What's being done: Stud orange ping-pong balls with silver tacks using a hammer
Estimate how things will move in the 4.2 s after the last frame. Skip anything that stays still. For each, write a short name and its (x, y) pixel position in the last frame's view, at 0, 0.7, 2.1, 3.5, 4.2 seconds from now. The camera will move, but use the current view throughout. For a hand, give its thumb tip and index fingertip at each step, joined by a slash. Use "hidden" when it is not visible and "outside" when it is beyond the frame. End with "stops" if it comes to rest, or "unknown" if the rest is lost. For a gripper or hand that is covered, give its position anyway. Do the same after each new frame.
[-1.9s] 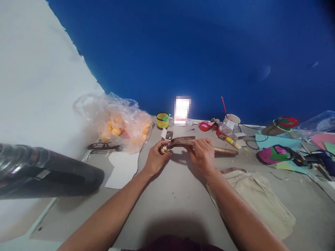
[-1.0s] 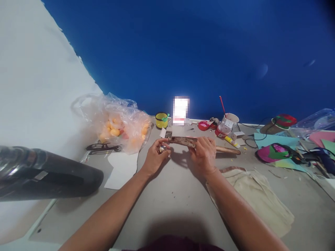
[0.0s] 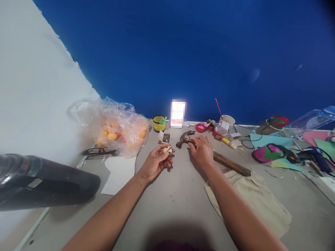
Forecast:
left hand: (171, 153)/(170, 146) (168, 150)/(168, 153) (169, 151)/(167, 153) (165, 148)/(165, 145) (167, 148)/(166, 149)
right hand: (191, 143)/(190, 142) (164, 138)/(165, 139) (166, 135)/(165, 137) (165, 140)/(164, 141) (161, 140)/(163, 140)

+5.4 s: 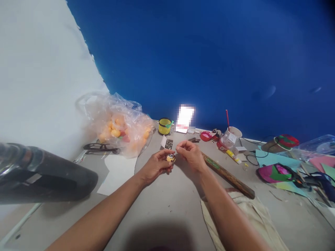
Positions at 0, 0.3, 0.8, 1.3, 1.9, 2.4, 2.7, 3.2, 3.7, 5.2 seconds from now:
silver tack: (176, 151) (177, 154) (174, 156) (175, 157) (178, 153) (174, 155) (174, 155) (173, 157) stops
left hand: (175, 164)/(174, 154) (172, 160)/(173, 153) (173, 158)/(172, 152) (175, 162)/(171, 152) (169, 157)/(172, 148) (173, 158)/(171, 150) (173, 158)/(172, 150) (174, 160)/(172, 152) stops
right hand: (175, 148)/(179, 149) (180, 150)/(179, 152) (177, 157)/(177, 157) (177, 156)/(178, 156) (181, 153)/(182, 153) (177, 156)/(177, 155) (178, 156)/(177, 155) (174, 158)/(174, 157) stops

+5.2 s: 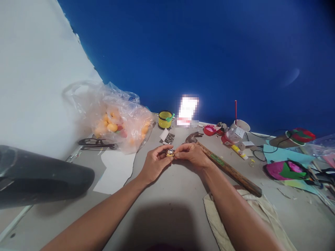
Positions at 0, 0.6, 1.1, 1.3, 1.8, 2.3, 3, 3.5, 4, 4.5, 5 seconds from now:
claw hammer with wooden handle: (218, 161) (218, 161) (218, 161) (218, 161) (218, 161) (218, 161) (218, 161) (219, 162) (220, 156) (212, 151) (211, 153)
left hand: (175, 158)/(173, 148) (175, 158)/(173, 148) (175, 156)/(170, 149) (175, 156)/(170, 149) (176, 158)/(172, 149) (175, 156)/(174, 147) (167, 150)/(171, 146) (170, 152)/(173, 146) (177, 160)/(173, 150) (176, 161)/(174, 150) (176, 163)/(174, 154)
right hand: (174, 157)/(175, 155) (174, 156)/(175, 155) (172, 154)/(174, 156) (172, 154)/(174, 156) (174, 155)/(175, 157) (173, 150)/(177, 152) (191, 140)/(192, 141) (194, 147)/(198, 147) (198, 144)/(197, 139) (194, 146)/(191, 143) (192, 148)/(187, 142)

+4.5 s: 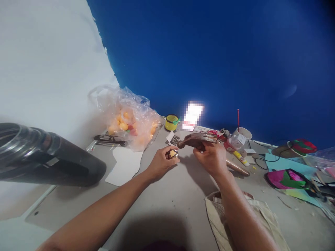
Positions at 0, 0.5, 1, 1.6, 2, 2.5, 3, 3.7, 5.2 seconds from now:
claw hammer with wooden handle: (215, 153) (213, 156) (217, 154) (220, 159) (218, 156) (217, 158) (217, 158) (216, 160) (224, 162)
tack-studded orange ping-pong ball: (173, 153) (173, 155) (175, 154) (177, 156) (175, 157) (173, 154) (174, 159) (172, 158) (179, 159)
left hand: (180, 161)/(179, 151) (180, 162)/(179, 154) (182, 163)/(180, 152) (183, 162)/(183, 156) (183, 166)/(182, 155) (180, 163)/(180, 151) (184, 165)/(180, 160) (179, 163)/(175, 160) (185, 163)/(186, 157)
right hand: (197, 148)/(194, 145) (196, 150)/(191, 144) (198, 147)/(196, 144) (198, 150)/(195, 147) (198, 149)/(196, 147) (197, 150)/(194, 148) (196, 150)/(194, 148) (196, 153)/(195, 151) (200, 152)/(202, 150)

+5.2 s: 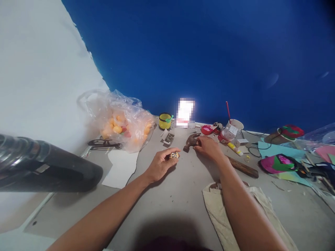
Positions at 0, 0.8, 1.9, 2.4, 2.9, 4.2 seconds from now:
claw hammer with wooden handle: (218, 155) (219, 155) (214, 154) (207, 145) (212, 147) (223, 156)
left hand: (180, 159)/(181, 153) (173, 150)/(178, 148) (177, 158)/(175, 147) (176, 160)/(176, 151) (176, 163)/(176, 150) (170, 146)/(178, 148)
right hand: (196, 147)/(197, 145) (195, 146)/(201, 146) (192, 143)/(196, 143) (186, 141)/(190, 143) (188, 145)/(192, 146) (199, 142)/(203, 144)

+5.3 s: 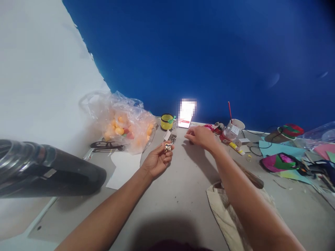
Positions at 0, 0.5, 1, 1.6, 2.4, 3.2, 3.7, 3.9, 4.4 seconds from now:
silver tack: hidden hidden hidden hidden (171, 135) (172, 134) (175, 128) (180, 143) (184, 145)
left hand: (167, 144)/(169, 143) (158, 142)/(167, 145) (163, 140)/(168, 146) (177, 151)/(172, 147) (164, 139)/(174, 146) (169, 146)/(173, 142) (173, 152)/(174, 140) (171, 149)/(175, 141) (180, 157)/(178, 147)
right hand: (187, 136)/(188, 138) (172, 139)/(175, 141) (172, 139)/(172, 142) (173, 139)/(174, 141) (173, 135)/(172, 137) (172, 134)/(173, 135) (176, 130)/(176, 129) (182, 141)/(182, 142) (187, 144)/(187, 145)

